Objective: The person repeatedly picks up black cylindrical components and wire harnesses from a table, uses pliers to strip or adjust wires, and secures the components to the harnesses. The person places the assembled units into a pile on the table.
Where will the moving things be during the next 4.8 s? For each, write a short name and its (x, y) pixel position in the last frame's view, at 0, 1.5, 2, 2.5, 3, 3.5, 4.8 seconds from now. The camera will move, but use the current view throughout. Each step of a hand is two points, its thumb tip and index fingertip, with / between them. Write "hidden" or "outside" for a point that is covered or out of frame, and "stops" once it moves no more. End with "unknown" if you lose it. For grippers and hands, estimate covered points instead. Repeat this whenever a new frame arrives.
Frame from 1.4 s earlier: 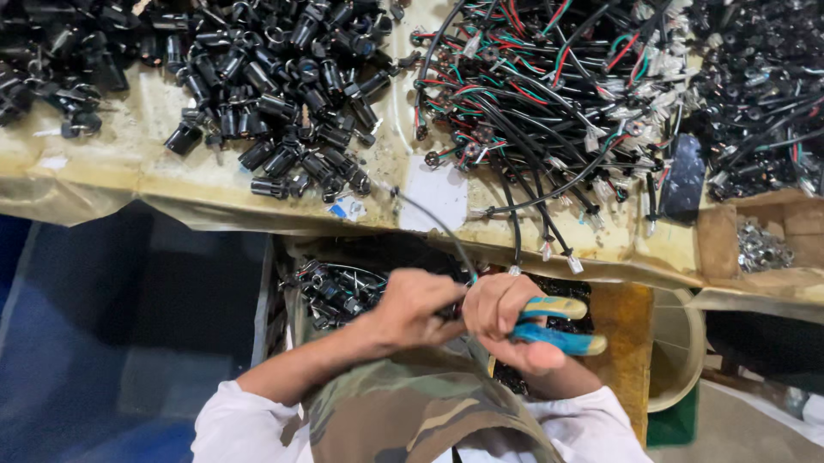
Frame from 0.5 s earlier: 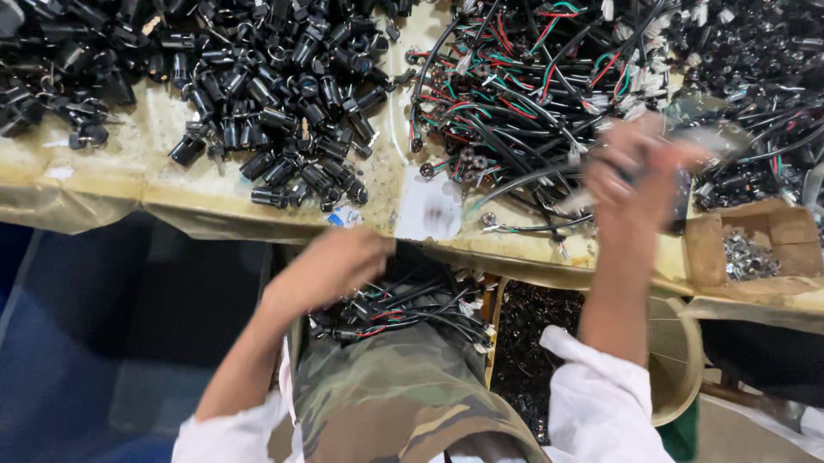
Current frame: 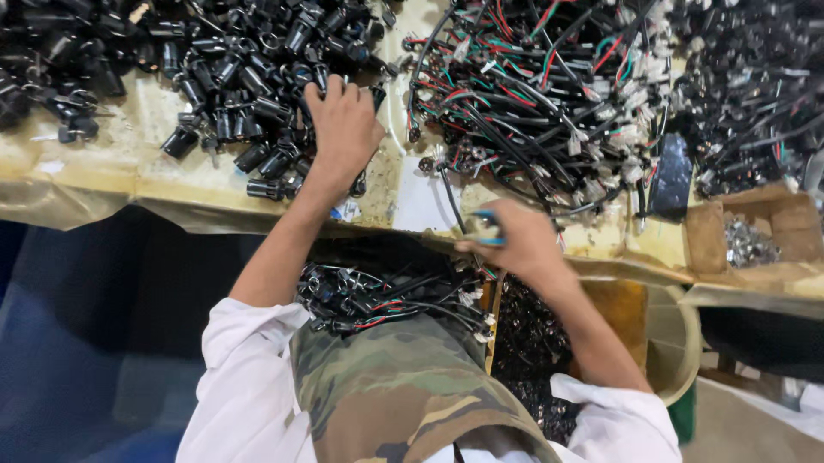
blue and yellow handled pliers: (484, 229) (433, 210) (462, 262) (541, 299) (487, 219) (453, 209) (465, 268)
black cylindrical key switch: (345, 98) (389, 238) (411, 284) (441, 326) (357, 300) hidden hidden
black wire harness: (453, 206) (494, 147) (420, 201) (442, 240) (423, 328) hidden hidden
black cylindrical key switch: hidden (367, 129) (367, 129) (367, 129) (367, 129) (370, 124) (416, 285)
black wire harness: hidden hidden hidden hidden hidden (513, 144) (441, 281)
left hand: (375, 122)/(364, 102) (399, 241)/(408, 239) (435, 307)/(436, 289) (463, 337)/(458, 321) (368, 326)/(380, 298) (385, 137)/(368, 115) (439, 310)/(439, 290)
right hand: (463, 244)/(483, 213) (420, 212)/(436, 202) (419, 278)/(426, 261) (558, 323)/(506, 322) (478, 211)/(495, 202) (449, 215)/(452, 200) (445, 286)/(448, 268)

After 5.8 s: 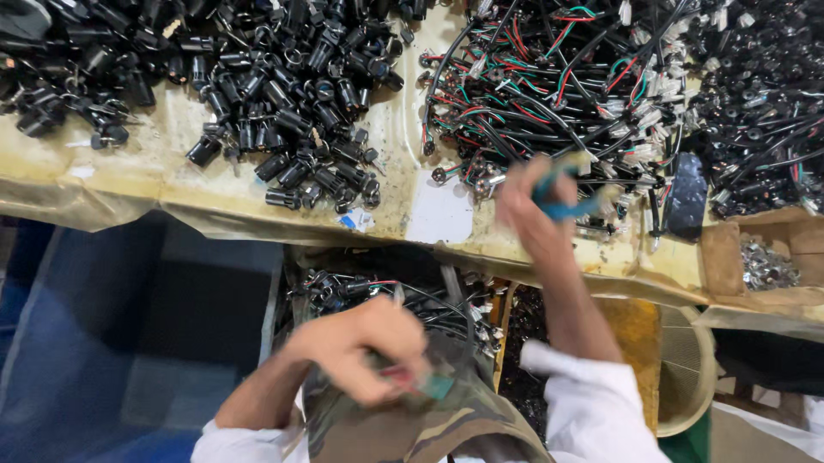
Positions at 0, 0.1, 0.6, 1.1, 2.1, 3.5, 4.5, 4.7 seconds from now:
blue and yellow handled pliers: (564, 190) (488, 131) (501, 144) (464, 242) (532, 212) (467, 301) (504, 174) (419, 205)
black wire harness: (456, 302) (436, 352) hidden hidden hidden hidden hidden hidden
black cylindrical key switch: hidden hidden (341, 164) (393, 182) (440, 193) (427, 304) (350, 333) (360, 317)
black wire harness: hidden hidden (484, 102) (456, 159) (442, 130) (453, 220) (402, 339) (429, 324)
left hand: (403, 384)/(426, 368) (394, 370)/(422, 344) (359, 195)/(357, 165) (401, 199)/(388, 174) (457, 198)/(448, 183) (445, 330)/(447, 311) (375, 361)/(391, 349) (366, 328)/(391, 304)
right hand: (508, 197)/(519, 200) (461, 140)/(475, 125) (486, 149)/(492, 142) (453, 208)/(464, 206) (493, 204)/(510, 202) (460, 314)/(450, 299) (473, 188)/(469, 191) (413, 203)/(420, 196)

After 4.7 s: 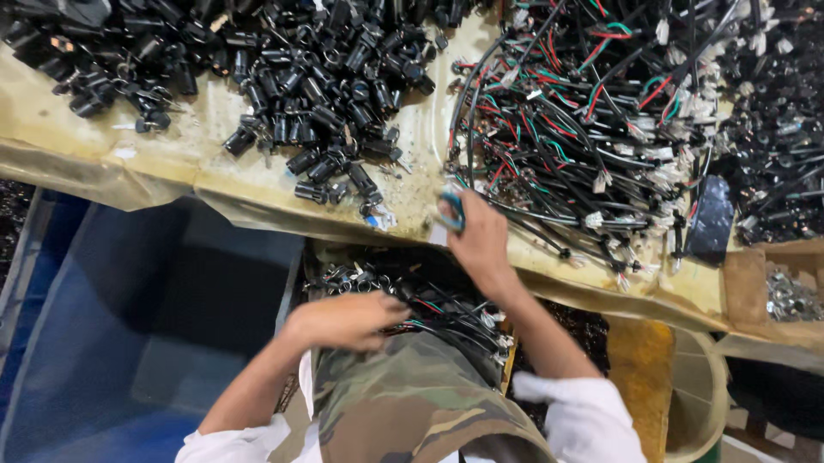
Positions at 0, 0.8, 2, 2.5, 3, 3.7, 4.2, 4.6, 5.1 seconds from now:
blue and yellow handled pliers: (451, 210) (459, 232) (515, 293) (488, 303) (573, 325) (534, 162) (778, 215) (442, 226) (495, 295)
black cylindrical key switch: hidden (431, 226) (453, 300) (441, 315) (470, 349) (384, 346) hidden hidden hidden
black wire harness: hidden (470, 171) (518, 240) (509, 249) (517, 267) (426, 359) hidden hidden hidden
black cylindrical key switch: hidden hidden hidden hidden hidden hidden (366, 150) (403, 186) (442, 291)
black wire harness: hidden hidden hidden hidden hidden hidden (584, 210) (522, 165) (504, 204)
left hand: (388, 326)/(415, 304) (442, 246)/(438, 213) (467, 328)/(467, 303) (458, 334)/(451, 312) (490, 363)/(476, 346) (403, 367)/(423, 363) (375, 168)/(383, 140) (409, 205)/(403, 177) (453, 305)/(457, 286)
right hand: (444, 207)/(452, 201) (458, 233)/(468, 219) (470, 315)/(482, 292) (454, 306)/(458, 290) (602, 346)/(540, 339) (506, 171)/(529, 168) (774, 197)/(774, 170) (454, 243)/(452, 219) (486, 293)/(482, 280)

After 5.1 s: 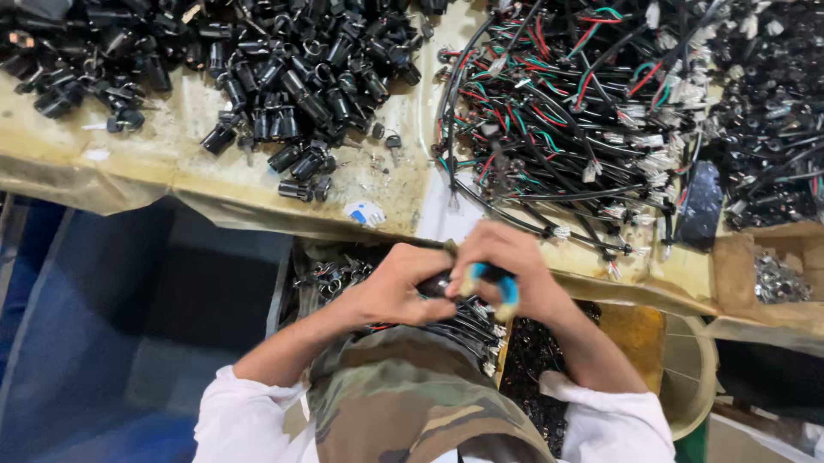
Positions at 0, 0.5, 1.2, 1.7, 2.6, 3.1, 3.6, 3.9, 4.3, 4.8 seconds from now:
blue and yellow handled pliers: (489, 286) (595, 310) (519, 109) (503, 206) (555, 260) (547, 306) (584, 259) (476, 194) (458, 223) (467, 221)
black cylindrical key switch: (435, 283) (456, 324) (390, 307) hidden hidden hidden hidden hidden hidden hidden
black wire harness: (496, 193) (491, 241) (455, 314) hidden hidden hidden hidden hidden hidden hidden
black cylindrical key switch: hidden hidden hidden (355, 81) (435, 257) (448, 305) (438, 332) (391, 295) hidden hidden
black wire harness: hidden hidden hidden (504, 184) (480, 189) (433, 241) (456, 260) (452, 316) hidden hidden
black cylindrical key switch: hidden hidden hidden hidden hidden hidden hidden hidden (354, 106) (413, 158)
left hand: (447, 296)/(450, 277) (468, 329)/(461, 315) (409, 346)/(426, 317) (350, 102)/(372, 86) (458, 274)/(464, 246) (462, 320)/(465, 298) (454, 352)/(459, 329) (399, 338)/(416, 312) (366, 132)/(366, 114) (419, 173)/(411, 146)
right hand: (480, 284)/(475, 271) (550, 332)/(521, 312) (527, 105)/(545, 114) (507, 214)/(509, 195) (482, 250)/(489, 239) (509, 309)/(504, 288) (564, 280)/(536, 280) (489, 184)/(489, 172) (454, 229)/(462, 213) (475, 232)/(471, 206)

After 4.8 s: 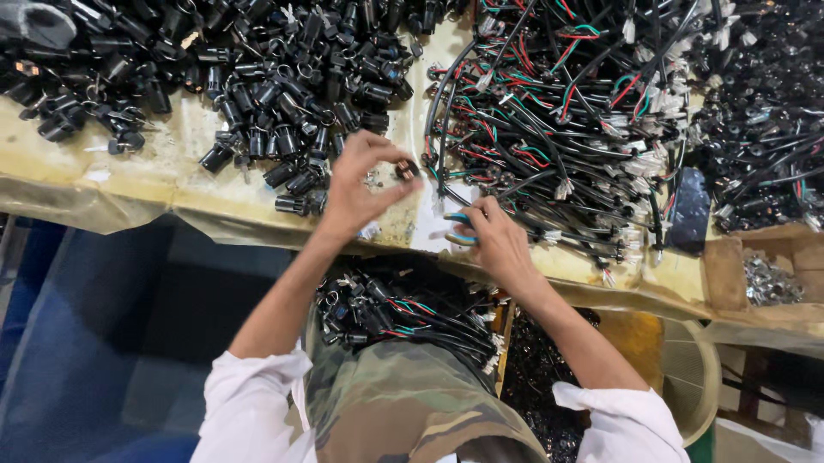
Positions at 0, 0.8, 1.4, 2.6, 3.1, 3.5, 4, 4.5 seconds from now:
blue and yellow handled pliers: (461, 229) (690, 263) (515, 304) (570, 325) (528, 150) (703, 197) (443, 221) (468, 226)
black cylindrical key switch: (406, 170) (439, 250) (440, 307) (460, 339) (389, 304) hidden hidden hidden
black wire harness: (515, 188) (627, 244) (478, 229) (490, 255) (456, 318) hidden hidden hidden
black cylindrical key switch: hidden hidden hidden hidden hidden (393, 49) (398, 144) (414, 242)
black wire harness: hidden hidden hidden hidden hidden (649, 179) (485, 144) (486, 142)
left hand: (412, 183)/(404, 158) (462, 273)/(457, 251) (449, 311)/(451, 288) (484, 357)/(469, 336) (396, 339)/(419, 306) (406, 88)/(423, 59) (413, 160)/(409, 133) (448, 261)/(427, 234)
right hand: (470, 240)/(464, 215) (648, 269)/(655, 251) (451, 292)/(472, 281) (584, 354)/(530, 348) (542, 151)/(551, 139) (642, 164)/(638, 169) (448, 234)/(450, 204) (450, 240)/(458, 222)

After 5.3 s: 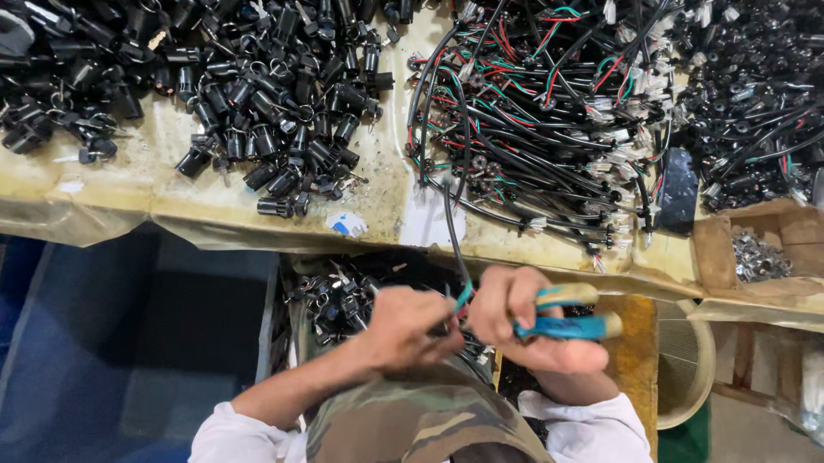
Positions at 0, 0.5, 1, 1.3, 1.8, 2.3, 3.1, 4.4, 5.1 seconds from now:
blue and yellow handled pliers: (564, 313) (538, 274) (445, 107) (422, 108) (506, 174) (527, 219) (528, 234) (421, 222) (481, 247)
black cylindrical key switch: (440, 327) (441, 329) (376, 341) (380, 319) hidden hidden hidden hidden hidden
black wire harness: (453, 231) (445, 244) (419, 346) (448, 325) hidden hidden hidden hidden hidden
black cylindrical key switch: hidden hidden hidden hidden hidden hidden hidden (382, 204) (396, 251)
black wire harness: hidden hidden hidden hidden hidden hidden hidden (498, 153) (502, 173)
left hand: (456, 335)/(447, 316) (462, 340)/(447, 325) (394, 370)/(407, 357) (387, 351)/(409, 322) (384, 336)/(404, 309) (420, 87)/(414, 76) (390, 88)/(375, 49) (400, 231)/(393, 197) (413, 266)/(416, 259)
right hand: (524, 341)/(504, 318) (545, 282)/(509, 307) (430, 130)/(473, 119) (445, 129)/(451, 105) (510, 183)/(508, 140) (522, 206)/(531, 197) (510, 219)/(517, 209) (432, 239)/(424, 208) (439, 247)/(448, 238)

